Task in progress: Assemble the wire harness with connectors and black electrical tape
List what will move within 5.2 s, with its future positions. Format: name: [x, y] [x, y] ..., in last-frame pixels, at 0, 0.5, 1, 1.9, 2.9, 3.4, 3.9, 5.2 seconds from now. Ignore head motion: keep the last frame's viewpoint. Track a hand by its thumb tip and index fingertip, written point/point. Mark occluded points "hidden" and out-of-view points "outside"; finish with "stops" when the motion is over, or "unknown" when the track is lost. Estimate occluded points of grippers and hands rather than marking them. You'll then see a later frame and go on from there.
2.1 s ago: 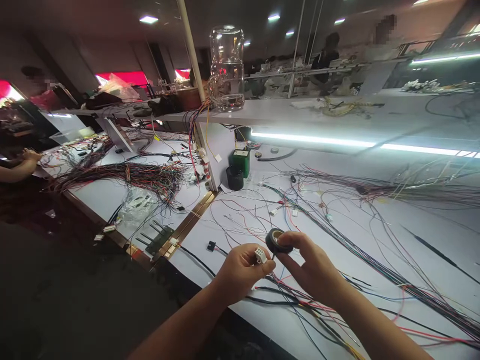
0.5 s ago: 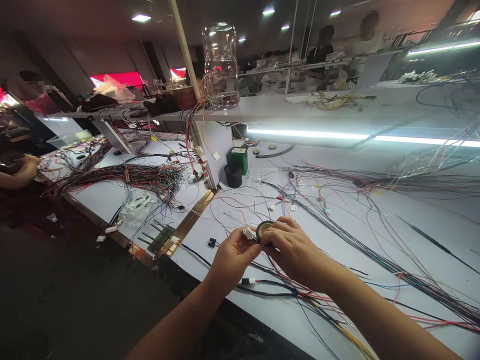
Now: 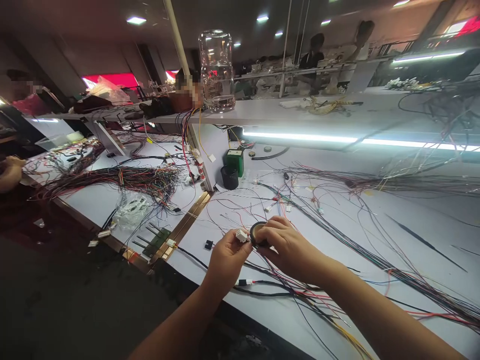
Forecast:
black electrical tape roll: [259, 235] [246, 238] [242, 259] [251, 255] [269, 246] [260, 260] [284, 249] [276, 257]
multicolored wire harness with connectors: [289, 287] [292, 287] [306, 284] [313, 282] [309, 288] [293, 279] [299, 288] [300, 277]
left hand: [253, 243]/[250, 237] [252, 251]/[255, 253] [243, 234]/[241, 237] [241, 228]/[242, 229] [251, 233]/[257, 236] [257, 235]/[262, 232] [253, 235]/[260, 234] [261, 233]/[268, 235]
right hand: [259, 248]/[259, 247] [257, 240]/[252, 223] [256, 261]/[241, 242] [256, 256]/[250, 249] [269, 246]/[270, 238] [276, 261]/[269, 244] [285, 252]/[280, 244] [303, 269]/[299, 259]

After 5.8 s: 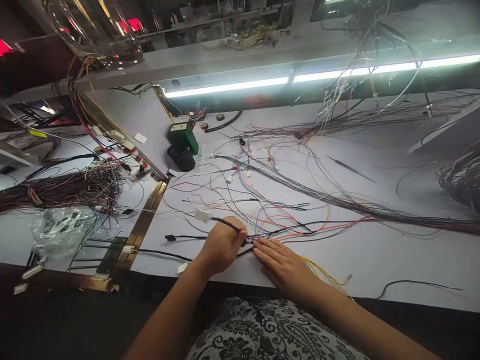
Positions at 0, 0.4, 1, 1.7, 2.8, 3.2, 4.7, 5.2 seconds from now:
black electrical tape roll: [241, 240] [239, 242] [245, 246] [245, 243] [246, 245] [248, 236] [250, 223] [279, 213]
left hand: [247, 233]/[250, 238] [228, 226]/[234, 229] [231, 231]/[235, 232] [233, 232]/[234, 229] [236, 234]/[238, 231] [241, 221]/[244, 221] [245, 221]/[248, 226] [249, 226]/[248, 234]
right hand: [266, 268]/[252, 252] [276, 278]/[261, 254] [263, 268]/[253, 242] [247, 269]/[247, 235] [248, 268]/[251, 236] [257, 236]/[241, 232] [256, 224]/[249, 224] [261, 243]/[255, 250]

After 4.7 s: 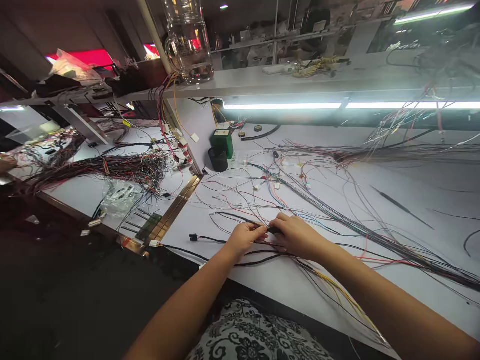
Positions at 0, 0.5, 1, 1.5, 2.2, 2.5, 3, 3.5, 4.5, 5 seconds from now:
black electrical tape roll: [275, 230] [307, 229] [348, 228] [399, 226] stops
multicolored wire harness with connectors: [285, 251] [285, 257] [283, 256] [273, 257] [269, 261] [276, 266] [280, 266] [279, 260] [287, 255] [291, 257]
left hand: [269, 227]/[270, 233] [271, 234]/[268, 241] [255, 227]/[256, 228] [205, 240]/[204, 233] [257, 265]/[259, 255] [267, 286]/[261, 255] [273, 266]/[271, 265] [278, 255]/[271, 260] [265, 266]/[277, 252] [267, 257]/[274, 246]
right hand: [278, 233]/[271, 232] [281, 252]/[273, 258] [328, 212]/[306, 204] [279, 259]/[264, 256] [273, 262]/[266, 259] [294, 280]/[280, 270] [290, 272]/[285, 266] [280, 263]/[281, 269] [320, 234]/[298, 257] [320, 233]/[303, 259]

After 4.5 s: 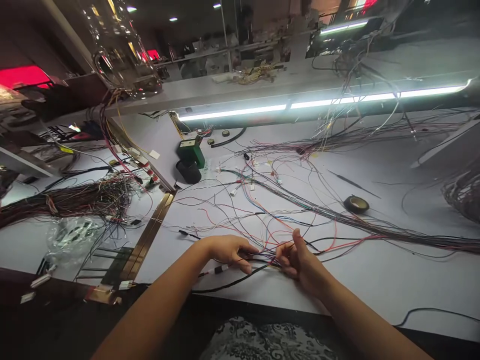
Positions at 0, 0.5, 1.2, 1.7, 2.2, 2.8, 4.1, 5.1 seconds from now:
multicolored wire harness with connectors: [270, 259] [273, 261] [284, 266] [283, 263] [284, 264] [278, 264] [273, 262] [264, 266]
left hand: [250, 277]/[261, 258] [252, 267]/[258, 251] [267, 258]/[276, 257] [272, 254]/[274, 249] [271, 256]/[273, 258] [249, 224]/[262, 243] [268, 284]/[266, 253] [232, 265]/[237, 264]
right hand: [295, 229]/[280, 258] [292, 231]/[283, 261] [384, 264]/[351, 289] [374, 270]/[369, 296] [353, 284]/[351, 305] [340, 264]/[323, 277] [372, 219]/[377, 225] [278, 273]/[268, 272]

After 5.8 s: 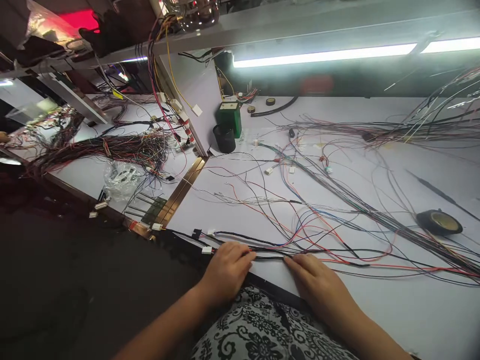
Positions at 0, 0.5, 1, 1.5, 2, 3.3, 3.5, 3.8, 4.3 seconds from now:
black electrical tape roll: [439, 223] [439, 223] [439, 223] [439, 223] [439, 223] [447, 207] [366, 229] [300, 239] [297, 236]
multicolored wire harness with connectors: [281, 254] [287, 253] [281, 250] [280, 249] [279, 248] [301, 251] [292, 249] [290, 253] [288, 251]
left hand: [249, 264]/[257, 257] [265, 252]/[266, 245] [264, 253]/[265, 251] [260, 253]/[263, 249] [256, 241]/[256, 244] [274, 226]/[272, 226] [274, 228]/[275, 227] [276, 246]/[278, 227] [285, 250]/[280, 228]
right hand: [301, 276]/[283, 263] [290, 293]/[279, 273] [270, 290]/[276, 256] [264, 285]/[272, 252] [285, 259]/[275, 247] outside/[455, 216] [403, 226]/[389, 238] [304, 244]/[309, 249] [296, 239]/[304, 242]

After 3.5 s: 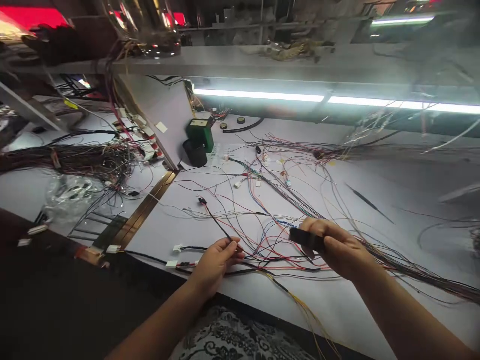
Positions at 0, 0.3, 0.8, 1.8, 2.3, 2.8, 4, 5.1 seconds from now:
black electrical tape roll: [307, 239] [253, 254] [252, 250] [249, 243] [254, 247] [250, 247] hidden [363, 286]
left hand: [237, 243]/[239, 242] [238, 261]/[242, 242] [245, 265]/[243, 243] [247, 250]/[256, 250] [245, 233]/[246, 231] [251, 238]/[258, 236] [245, 237]/[241, 236] [225, 264]/[230, 263]
right hand: [326, 237]/[321, 247] [257, 259]/[263, 262] [254, 253]/[261, 255] [256, 242]/[244, 232] [260, 246]/[252, 233] [251, 239]/[249, 228] [247, 239]/[248, 240] [266, 278]/[252, 261]

